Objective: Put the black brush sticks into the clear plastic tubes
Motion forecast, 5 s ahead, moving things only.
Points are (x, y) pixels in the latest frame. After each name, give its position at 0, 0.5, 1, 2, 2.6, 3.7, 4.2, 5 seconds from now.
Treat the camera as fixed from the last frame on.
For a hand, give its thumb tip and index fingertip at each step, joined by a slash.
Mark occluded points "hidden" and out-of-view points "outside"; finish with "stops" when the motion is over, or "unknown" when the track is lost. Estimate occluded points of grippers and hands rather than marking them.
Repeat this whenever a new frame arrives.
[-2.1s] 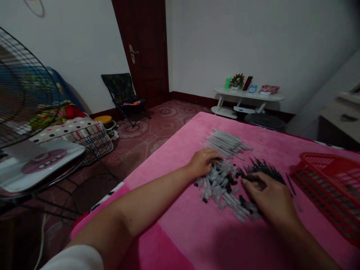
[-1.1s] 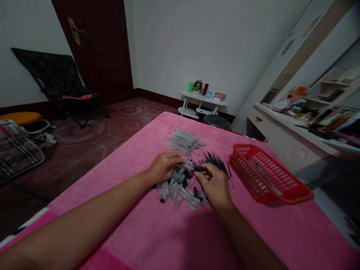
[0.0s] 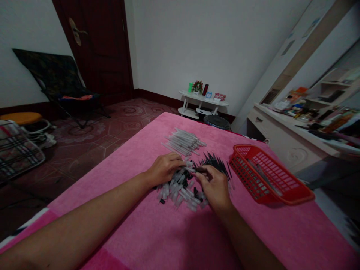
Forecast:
clear plastic tube: (183, 167) (184, 167) (184, 168) (184, 168) (172, 151) (174, 151) (175, 153) (179, 157)
left hand: (181, 167)/(188, 167) (181, 167)/(188, 167) (181, 169)/(189, 168) (182, 170)/(189, 168) (174, 154)/(177, 152) (180, 153)/(175, 150) (181, 155)/(175, 151) (186, 161)/(178, 157)
right hand: (197, 172)/(195, 171) (197, 172)/(196, 174) (197, 171)/(197, 180) (196, 172)/(196, 180) (194, 173)/(195, 181) (203, 167)/(199, 170) (203, 169)/(202, 168) (202, 172)/(201, 169)

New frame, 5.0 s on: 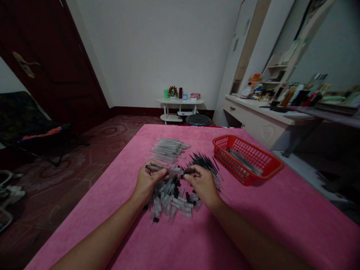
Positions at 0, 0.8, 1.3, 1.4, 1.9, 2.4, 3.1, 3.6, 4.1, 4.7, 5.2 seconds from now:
clear plastic tube: (160, 169) (156, 167) (152, 163) (152, 163) (155, 165) (157, 166) (158, 166) (163, 170) (167, 174) (237, 143) (240, 155)
left hand: (167, 171)/(161, 169) (163, 167)/(156, 165) (158, 163)/(156, 163) (157, 162)/(156, 163) (159, 164)/(158, 164) (161, 166)/(160, 165) (161, 165)/(160, 165) (168, 169)/(163, 171) (171, 175)/(166, 173) (157, 168)/(160, 161) (155, 169)/(160, 162)
right hand: (186, 176)/(185, 174) (189, 180)/(186, 179) (191, 183)/(188, 182) (193, 190)/(190, 188) (197, 203)/(194, 194) (186, 180)/(185, 181) (186, 183)/(182, 178) (185, 177)/(181, 177) (186, 179)/(188, 187) (239, 146)/(241, 148) (243, 155)/(244, 159)

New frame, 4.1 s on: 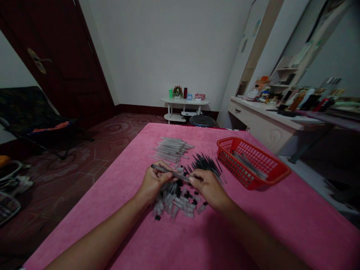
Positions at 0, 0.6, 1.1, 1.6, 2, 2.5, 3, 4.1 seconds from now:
clear plastic tube: (170, 173) (243, 146) (245, 159) hidden hidden hidden hidden hidden
clear plastic tube: hidden hidden hidden hidden (157, 164) (164, 169) (167, 170) (167, 170)
black brush stick: hidden hidden hidden hidden hidden (197, 175) (194, 176) (189, 165)
left hand: (175, 174)/(169, 172) (160, 167)/(163, 160) (158, 167)/(163, 161) (157, 167)/(161, 166) (157, 166)/(160, 164) (165, 169)/(169, 167) (167, 171)/(172, 170) (165, 172)/(172, 170)
right hand: (189, 179)/(191, 187) (245, 149)/(246, 151) (248, 159)/(249, 162) unknown

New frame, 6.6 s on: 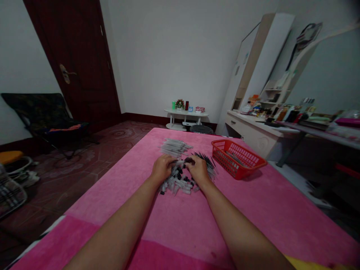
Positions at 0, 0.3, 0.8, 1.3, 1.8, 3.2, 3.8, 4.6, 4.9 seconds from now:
clear plastic tube: (175, 161) (175, 162) (176, 161) (176, 162) (176, 161) (176, 162) (176, 161) (158, 156) (159, 156)
left hand: (174, 163)/(179, 160) (174, 164)/(179, 161) (174, 163)/(179, 161) (173, 163)/(178, 160) (174, 164)/(179, 161) (173, 164)/(178, 161) (173, 164)/(178, 161) (162, 154)/(163, 151) (162, 155)/(163, 152)
right hand: (187, 163)/(185, 161) (187, 162)/(184, 161) (186, 159)/(186, 167) (185, 160)/(186, 167) (185, 160)/(185, 164) (185, 159)/(186, 166) (185, 161)/(186, 166) (167, 176)/(167, 166) (170, 178)/(167, 166)

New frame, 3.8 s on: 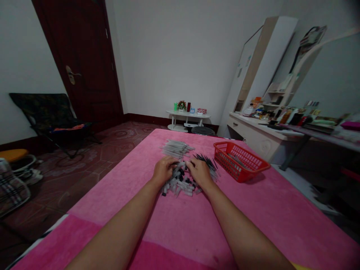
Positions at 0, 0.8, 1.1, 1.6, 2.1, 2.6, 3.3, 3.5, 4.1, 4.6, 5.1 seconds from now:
clear plastic tube: (178, 163) (161, 157) (161, 157) (171, 154) (177, 160) (177, 160) (171, 159) (166, 147) (169, 154) (174, 155) (176, 156)
left hand: (176, 165)/(180, 163) (164, 155)/(165, 152) (165, 156)/(165, 153) (172, 156)/(175, 153) (177, 162)/(182, 160) (175, 162)/(181, 161) (172, 158)/(176, 156) (169, 149)/(167, 147) (175, 151)/(170, 150) (178, 153)/(174, 153) (181, 156)/(176, 154)
right hand: (187, 162)/(188, 167) (170, 178)/(169, 167) (172, 179)/(169, 167) (190, 162)/(188, 160) (189, 164)/(188, 164) (189, 163)/(189, 169) (191, 172)/(190, 169) (192, 165)/(191, 162) (189, 164)/(187, 160) (191, 162)/(188, 159) (190, 165)/(191, 166)

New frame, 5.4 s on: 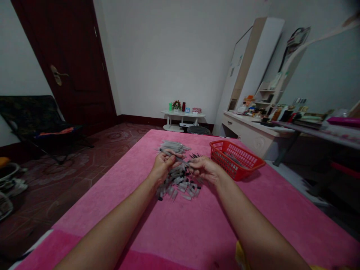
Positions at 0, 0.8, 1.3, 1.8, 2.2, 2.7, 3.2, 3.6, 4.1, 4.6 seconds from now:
clear plastic tube: (173, 156) (233, 156) hidden hidden hidden hidden hidden hidden hidden hidden
left hand: (177, 157)/(173, 154) (171, 165)/(172, 163) (171, 166)/(173, 164) (167, 157)/(168, 152) (165, 160)/(168, 156) (164, 163)/(164, 162) (168, 151)/(169, 147) (179, 142)/(179, 140) (180, 143)/(180, 143) (178, 147)/(176, 144)
right hand: (188, 166)/(189, 167) (237, 156)/(240, 156) (206, 157)/(203, 155) (199, 169)/(197, 166) (199, 171)/(198, 167) (196, 171)/(199, 169) (199, 165)/(198, 162) (201, 164)/(198, 162) (199, 163)/(197, 163) (198, 163)/(195, 164)

